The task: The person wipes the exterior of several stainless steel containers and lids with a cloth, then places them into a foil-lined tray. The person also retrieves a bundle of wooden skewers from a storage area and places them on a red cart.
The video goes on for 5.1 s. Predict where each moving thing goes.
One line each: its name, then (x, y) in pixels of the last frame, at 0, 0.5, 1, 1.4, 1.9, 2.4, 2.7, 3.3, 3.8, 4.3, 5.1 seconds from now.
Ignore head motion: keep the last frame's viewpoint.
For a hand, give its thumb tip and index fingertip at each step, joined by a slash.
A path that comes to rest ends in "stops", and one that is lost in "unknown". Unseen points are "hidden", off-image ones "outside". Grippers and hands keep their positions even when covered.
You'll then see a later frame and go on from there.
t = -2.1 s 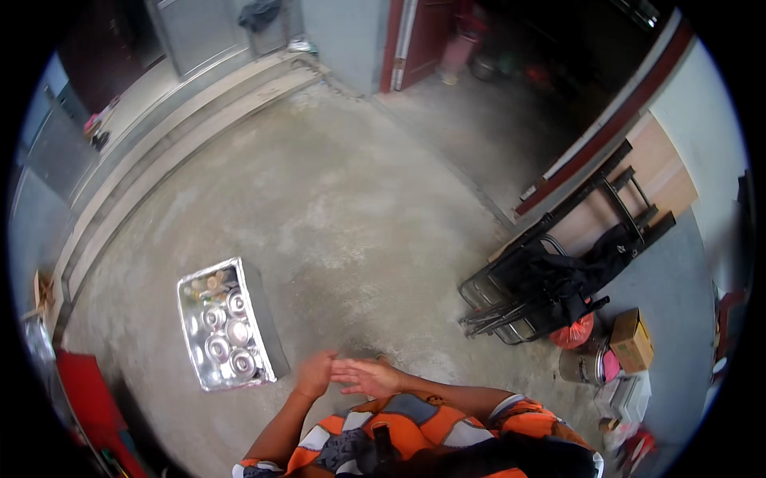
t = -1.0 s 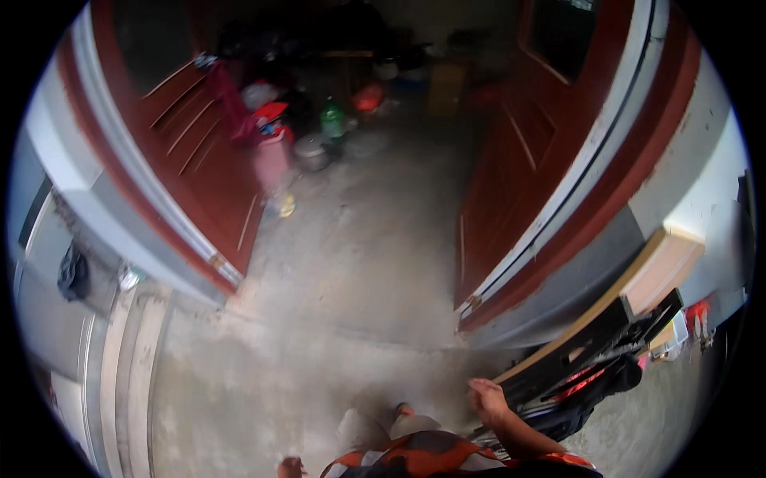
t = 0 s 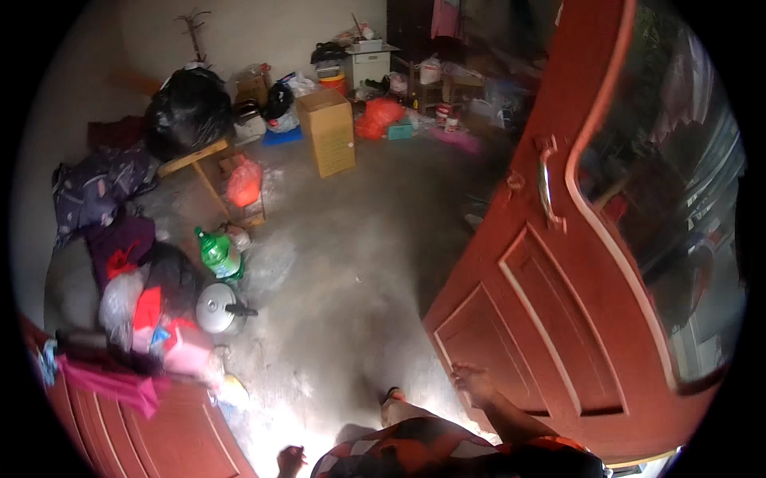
large clear plastic bag: hidden (490, 98) (490, 98) (490, 98) (490, 98) (490, 98) (490, 98) (487, 96) (500, 100) (499, 101) (507, 96)
left hand: (295, 451)/(296, 455) (277, 346)/(278, 348) (295, 223)/(297, 226) (326, 214)/(324, 214) (391, 117)/(392, 120) (429, 127)/(428, 130) (448, 108)/(448, 112) (486, 108)/(486, 110) (496, 95)/(496, 99) (496, 97)/(496, 99) (511, 79)/(510, 81)
right hand: (452, 371)/(450, 368) (448, 283)/(454, 283) (450, 265)/(450, 267) (453, 153)/(453, 157) (485, 178)/(483, 180) (514, 125)/(514, 125) (507, 113)/(507, 114) (487, 86)/(484, 81) (496, 93)/(494, 94) (494, 96)/(493, 99) (502, 107)/(502, 109)

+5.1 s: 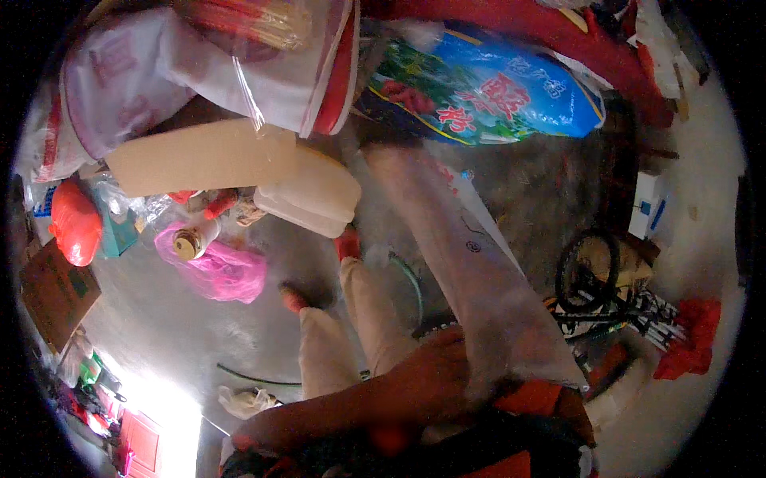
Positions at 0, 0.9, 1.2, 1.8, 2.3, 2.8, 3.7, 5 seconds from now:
large wrapped bundle of wooden skewers: hidden hidden hidden hidden hidden (385, 123) outside outside
large clear plastic bag: (467, 263) (445, 248) (451, 234) (468, 216) (469, 211) (535, 130) hidden hidden
left hand: (468, 418)/(475, 385) (381, 345)/(367, 318) (386, 294)/(368, 266) (428, 204)/(427, 200) (412, 189)/(412, 187) (433, 146)/(409, 123) outside/(200, 472) (152, 477)/(146, 467)
right hand: (377, 311)/(380, 299) (382, 258)/(387, 245) (384, 256)/(389, 243) (393, 247)/(401, 232) (402, 231)/(411, 214) (582, 145)/(605, 117) outside/(160, 462) outside

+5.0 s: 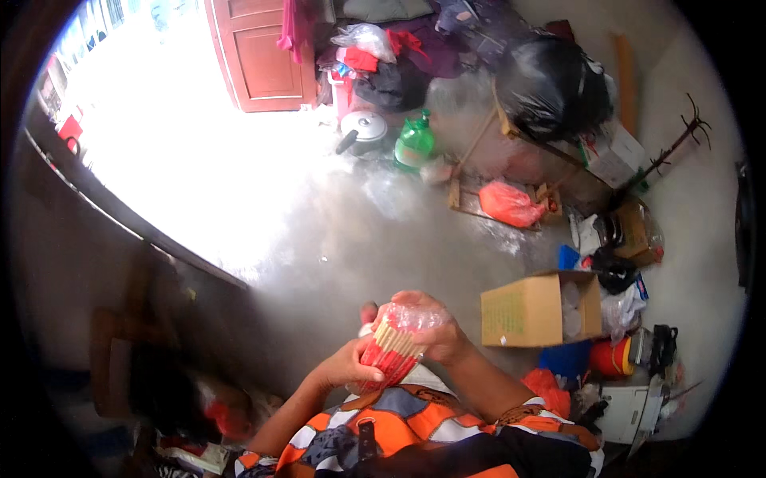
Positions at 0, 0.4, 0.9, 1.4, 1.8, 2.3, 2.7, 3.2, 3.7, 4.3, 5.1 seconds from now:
large wrapped bundle of wooden skewers: (397, 344) (271, 169) (197, 118) (161, 90) (131, 97) (114, 112) (79, 139) (64, 154) (42, 167) (37, 165) (30, 167)
left hand: (381, 372)/(391, 345) (228, 210)/(261, 202) (181, 148)/(197, 141) (147, 114)/(153, 112) (115, 119)/(118, 121) (95, 175)/(98, 177) (84, 215)/(86, 214) (53, 213)/(54, 215) (47, 208)/(48, 213) (37, 170)/(38, 171) (31, 169)/(31, 168)
right hand: (419, 336)/(397, 296) (277, 137)/(272, 124) (191, 95)/(198, 92) (159, 82)/(158, 86) (132, 91)/(133, 95) (114, 108)/(115, 110) (79, 135)/(81, 136) (64, 151)/(66, 152) (42, 164)/(43, 164) (36, 163)/(36, 162) (29, 165)/(29, 164)

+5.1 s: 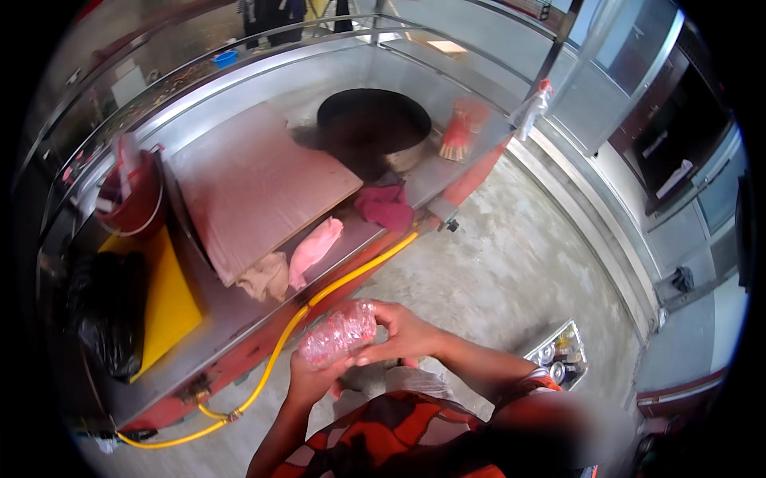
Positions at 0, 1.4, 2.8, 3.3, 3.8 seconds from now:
large wrapped bundle of wooden skewers: (337, 335) (409, 105) (463, 80) (456, 80) (456, 81)
left hand: (351, 357)/(342, 335) (420, 115)/(397, 103) (471, 92)/(465, 87) (465, 93)/(459, 85) (463, 95)/(457, 87)
right hand: (361, 353)/(344, 318) (468, 120)/(467, 104) (470, 122)/(475, 115) (465, 125)/(472, 119) (458, 120)/(465, 108)

